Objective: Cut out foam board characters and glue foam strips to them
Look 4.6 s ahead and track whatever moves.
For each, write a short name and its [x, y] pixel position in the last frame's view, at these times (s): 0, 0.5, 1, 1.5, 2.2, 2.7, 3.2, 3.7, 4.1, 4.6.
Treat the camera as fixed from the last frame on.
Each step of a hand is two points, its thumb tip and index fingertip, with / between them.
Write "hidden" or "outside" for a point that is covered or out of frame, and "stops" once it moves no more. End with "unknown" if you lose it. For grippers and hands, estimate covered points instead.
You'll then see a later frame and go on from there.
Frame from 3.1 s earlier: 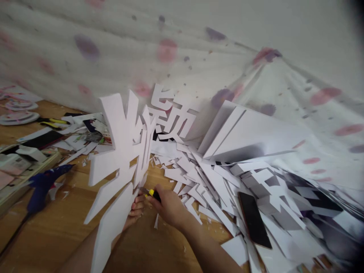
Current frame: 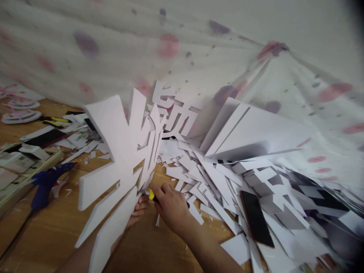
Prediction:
white foam board Chinese character: hidden hidden hidden [133, 163] [140, 160] [140, 160] [169, 183] [160, 176] [162, 178] [161, 174]
yellow and black utility knife: [158, 199] [158, 199] [165, 191] [173, 195] [171, 189] [177, 186] [200, 211] [205, 206] [205, 209] [213, 211]
right hand: [155, 200]/[153, 189] [155, 201]/[152, 191] [162, 193]/[158, 182] [166, 195]/[164, 183] [163, 189]/[162, 184] [170, 187]/[167, 179] [200, 178]/[198, 183] [201, 186]/[204, 190] [197, 190]/[200, 190] [179, 191]/[177, 184]

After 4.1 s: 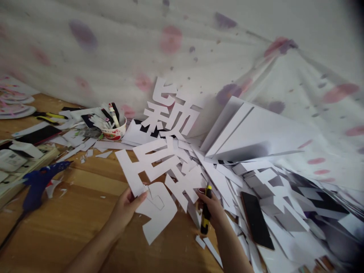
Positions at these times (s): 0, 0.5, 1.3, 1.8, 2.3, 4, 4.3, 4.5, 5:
white foam board Chinese character: [162, 178] [161, 175] [165, 169] [163, 169] [163, 171] [164, 182] [165, 181] [156, 183] [153, 180]
yellow and black utility knife: [206, 211] [214, 214] stops
right hand: [197, 190]/[200, 190] [180, 193]/[178, 186] [157, 195]/[157, 187] [157, 196]/[158, 190] [157, 200]/[157, 191] [161, 206]/[154, 195] [160, 205]/[153, 195] [152, 208]/[143, 199] [151, 202]/[145, 197]

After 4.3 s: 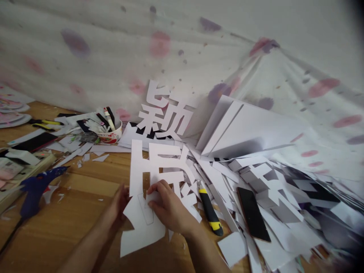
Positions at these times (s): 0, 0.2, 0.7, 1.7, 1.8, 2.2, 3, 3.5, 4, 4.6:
white foam board Chinese character: [159, 180] [151, 183] [149, 180] [150, 179] [150, 178] [145, 173] [150, 163] [151, 165] [149, 160] [149, 160]
yellow and black utility knife: [210, 210] [210, 210] [210, 210] [207, 204] [207, 204] [210, 202] [152, 206] [147, 202] stops
right hand: [155, 204]/[148, 195] [148, 207]/[139, 198] [147, 202]/[141, 197] [202, 201]/[206, 194] [202, 200]/[207, 193] [206, 200]/[209, 195] [153, 209]/[149, 203] [149, 207]/[144, 198] [152, 210]/[147, 196] [149, 208]/[145, 200]

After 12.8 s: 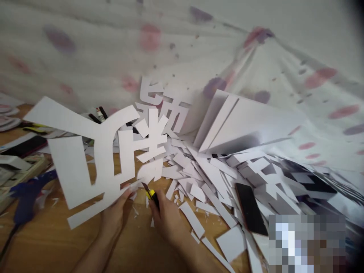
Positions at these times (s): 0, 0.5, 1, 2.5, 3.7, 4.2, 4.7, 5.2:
white foam board Chinese character: [114, 155] [114, 162] [113, 156] [116, 159] [117, 158] [119, 158] [121, 157] [117, 157]
yellow and black utility knife: [155, 200] [147, 198] [147, 198] [147, 197] [148, 202] [148, 203] [149, 204] [147, 201]
right hand: [152, 202]/[152, 196] [146, 200]/[146, 200] [145, 199]/[146, 199] [145, 199]/[146, 195] [145, 202]/[146, 198] [145, 203]/[146, 197] [145, 203]/[148, 196] [146, 201]/[146, 201]

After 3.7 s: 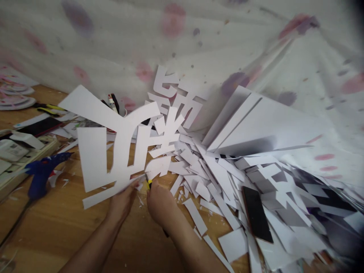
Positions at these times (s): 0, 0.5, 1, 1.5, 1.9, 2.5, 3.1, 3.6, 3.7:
white foam board Chinese character: [126, 146] [128, 147] [130, 146] [126, 146] [128, 143] [148, 167] [142, 162] [142, 145] [144, 145]
yellow and black utility knife: [154, 193] [154, 194] [154, 195] [153, 192] [178, 189] [189, 204] [183, 207] [178, 199] [166, 198]
left hand: [138, 179]/[135, 175] [137, 180]/[136, 176] [138, 179]/[137, 176] [137, 177]/[135, 174] [131, 178]/[129, 175] [131, 185]/[131, 180] [129, 180]/[125, 169] [123, 172]/[120, 167] [124, 170]/[123, 167]
right hand: [151, 193]/[152, 189] [151, 193]/[152, 188] [151, 194]/[153, 187] [151, 192]/[151, 192] [173, 183]/[175, 183] [184, 194]/[184, 194] [179, 198]/[178, 195] [174, 198]/[172, 197] [162, 198]/[160, 197]

